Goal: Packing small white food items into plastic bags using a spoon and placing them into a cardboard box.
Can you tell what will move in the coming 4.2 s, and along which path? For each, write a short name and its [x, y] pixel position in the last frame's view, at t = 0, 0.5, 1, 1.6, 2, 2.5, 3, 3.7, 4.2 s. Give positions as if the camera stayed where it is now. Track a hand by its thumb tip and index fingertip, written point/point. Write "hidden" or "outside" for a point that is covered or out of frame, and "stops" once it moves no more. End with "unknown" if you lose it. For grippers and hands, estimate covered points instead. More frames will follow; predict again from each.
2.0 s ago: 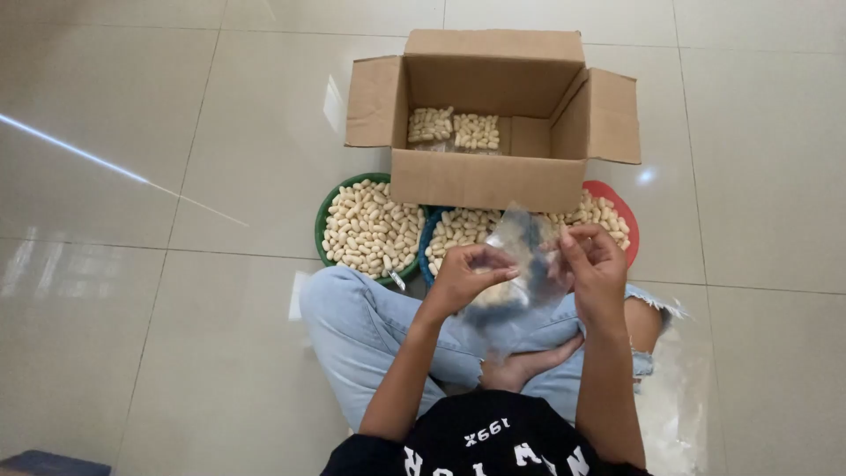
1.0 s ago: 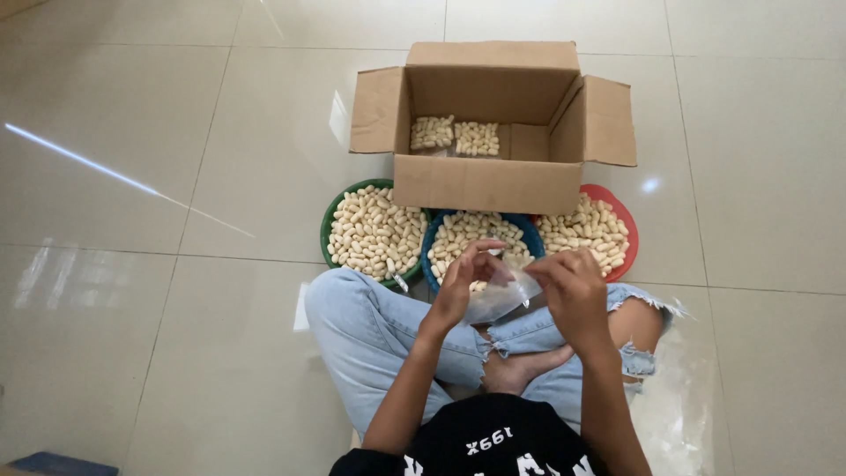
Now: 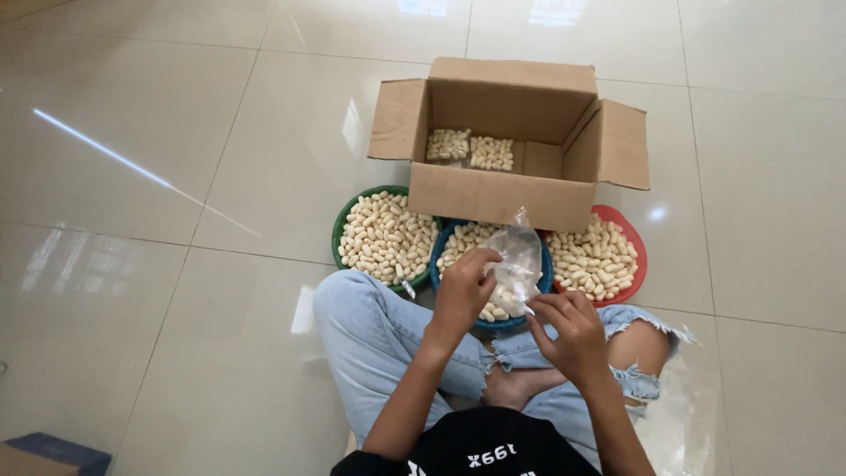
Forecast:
clear plastic bag: [514, 264] [497, 263] [527, 259] [526, 267] [534, 260] [524, 271] [503, 281] [492, 263] [511, 273]
left hand: [491, 274]/[502, 260] [523, 292]/[530, 286] [545, 327]/[546, 331] [543, 320]/[546, 334] [542, 319]/[548, 334] [535, 319]/[544, 334] [506, 314]/[518, 314] [508, 305]/[525, 281] [537, 325]/[541, 287]
right hand: [527, 311]/[529, 306] [524, 314]/[524, 305] [525, 301]/[528, 292] [532, 302]/[521, 285] [542, 299]/[542, 270] [505, 312]/[543, 263] [552, 329]/[535, 299] [522, 321]/[521, 287] [538, 318]/[540, 283]

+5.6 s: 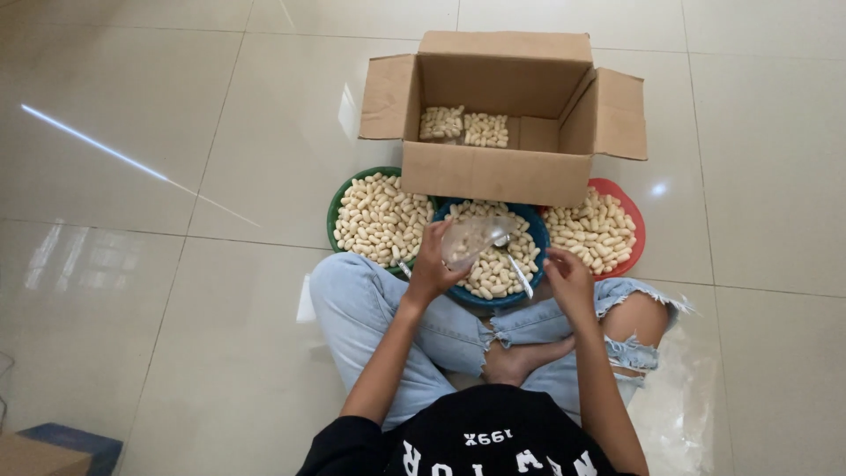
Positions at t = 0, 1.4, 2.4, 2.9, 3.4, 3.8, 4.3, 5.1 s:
metal spoon: [513, 263] [528, 249] [524, 252] [520, 260] [518, 261] [545, 242] [539, 254] [538, 251]
left hand: [474, 262]/[453, 217] [456, 250]/[443, 207] [463, 256]/[447, 209] [461, 256]/[448, 211] [461, 258]/[451, 213] [461, 264]/[455, 214] [462, 261]/[457, 215] [462, 256]/[450, 209]
right hand: [545, 262]/[547, 251] [559, 250]/[556, 242] [531, 262]/[525, 253] [542, 290]/[535, 278] [530, 280]/[523, 270] [566, 260]/[560, 252] [566, 258]/[553, 259] [577, 259]/[562, 258]

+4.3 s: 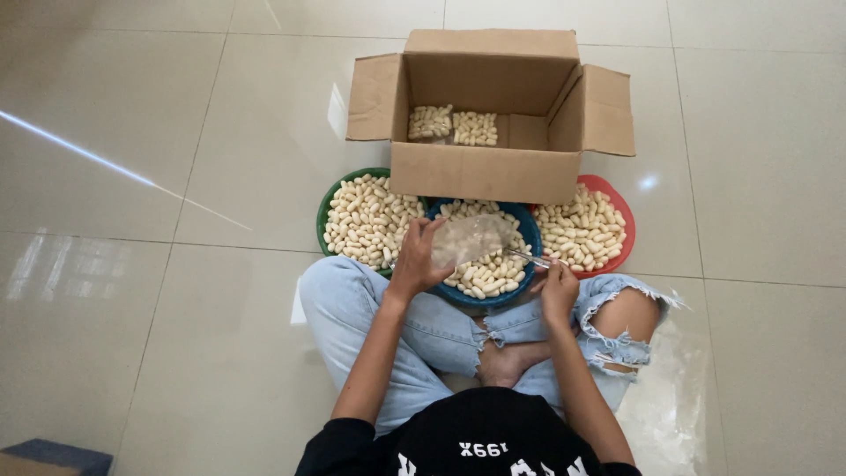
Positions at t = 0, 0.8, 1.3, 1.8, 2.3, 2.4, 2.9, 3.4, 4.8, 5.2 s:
metal spoon: [529, 258] [529, 255] [525, 253] [571, 235] [566, 231] [592, 231] [525, 259] [535, 244] [500, 295] [515, 247]
left hand: [453, 266]/[446, 219] [452, 261]/[439, 214] [453, 258]/[437, 212] [459, 263]/[445, 216] [461, 263]/[450, 219] [460, 260]/[447, 219] [460, 260]/[443, 215] [459, 256]/[442, 212] [455, 248]/[435, 209] [455, 251]/[432, 207]
right hand: [556, 259]/[543, 260] [567, 260]/[552, 260] [567, 259]/[554, 255] [631, 242]/[612, 236] [634, 247]/[615, 241] [664, 251]/[639, 244] [548, 255]/[535, 254] [567, 251]/[557, 248] [510, 302]/[507, 297] [542, 257]/[536, 253]

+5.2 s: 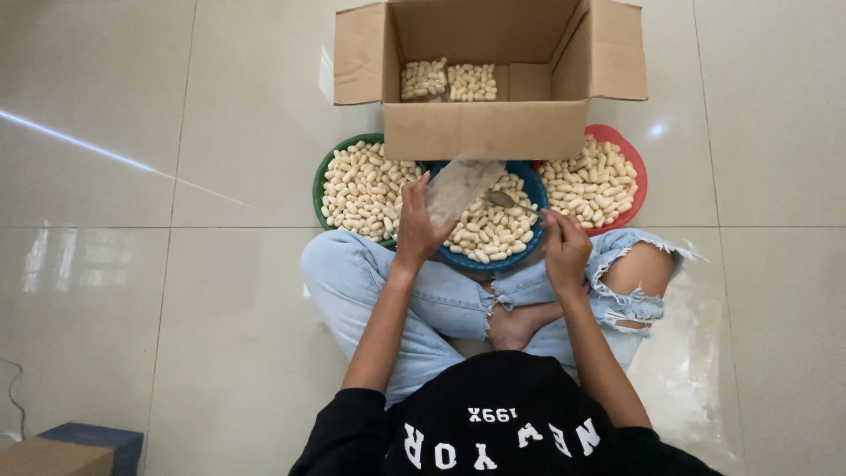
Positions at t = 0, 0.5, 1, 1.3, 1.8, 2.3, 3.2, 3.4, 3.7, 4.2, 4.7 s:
metal spoon: [520, 206] [524, 211] [545, 200] [544, 204] [518, 213] [540, 206] [532, 193] [577, 186] [564, 192] [520, 211] [526, 215]
left hand: [456, 215]/[429, 170] [459, 213]/[428, 168] [459, 212]/[429, 169] [459, 209]/[429, 167] [459, 213]/[431, 169] [461, 215]/[431, 169] [463, 230]/[445, 178] stops
right hand: [548, 215]/[541, 211] [560, 214]/[550, 211] [596, 207]/[582, 202] [583, 210]/[572, 207] [555, 218]/[544, 214] [584, 213]/[572, 209] [597, 201]/[584, 195] [646, 199]/[630, 194] [620, 203]/[601, 197] [551, 216]/[537, 214] [566, 217]/[551, 214]

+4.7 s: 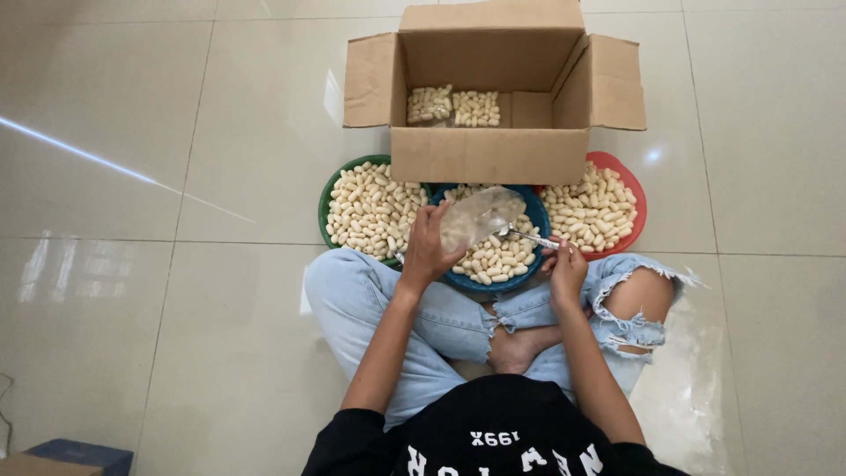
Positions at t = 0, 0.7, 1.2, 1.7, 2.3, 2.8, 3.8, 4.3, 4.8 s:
metal spoon: [527, 237] [541, 234] [583, 208] [536, 221] [568, 215] [529, 239] [522, 236] [523, 234] [541, 225]
right hand: [567, 240]/[552, 236] [583, 239]/[567, 237] [647, 222]/[627, 217] [598, 228]/[579, 223] [628, 228]/[611, 222] [561, 239]/[549, 236] [550, 244]/[541, 238] [562, 242]/[551, 237] [582, 234]/[571, 230]

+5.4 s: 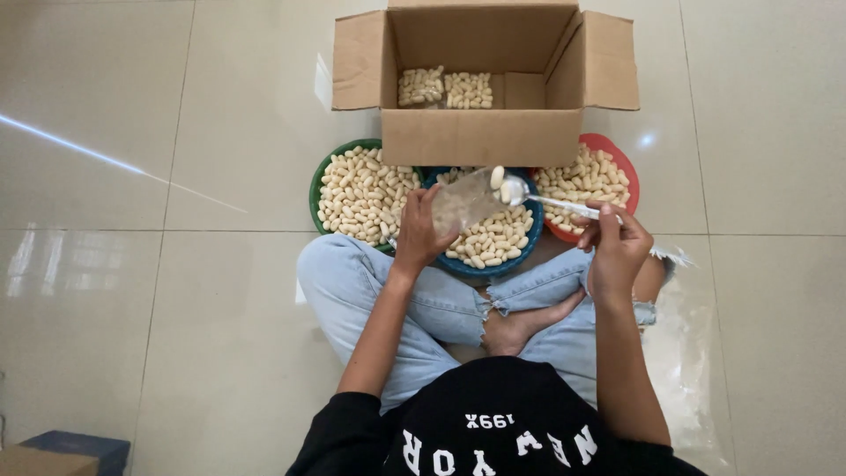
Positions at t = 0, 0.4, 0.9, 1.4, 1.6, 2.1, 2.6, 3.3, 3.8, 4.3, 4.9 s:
metal spoon: [549, 201] [540, 199] [544, 198] [513, 210] [506, 214] [512, 214] [520, 214] [526, 220] [523, 220] [541, 216] [523, 224]
right hand: [607, 206]/[594, 202] [597, 210]/[586, 202] [579, 211]/[573, 204] [551, 216]/[542, 212] [543, 219]/[533, 215] [543, 217]/[534, 214] [560, 218]/[550, 214] [551, 219]/[542, 214] [550, 220]/[541, 219] [581, 219]/[570, 211] [545, 220]/[531, 222]

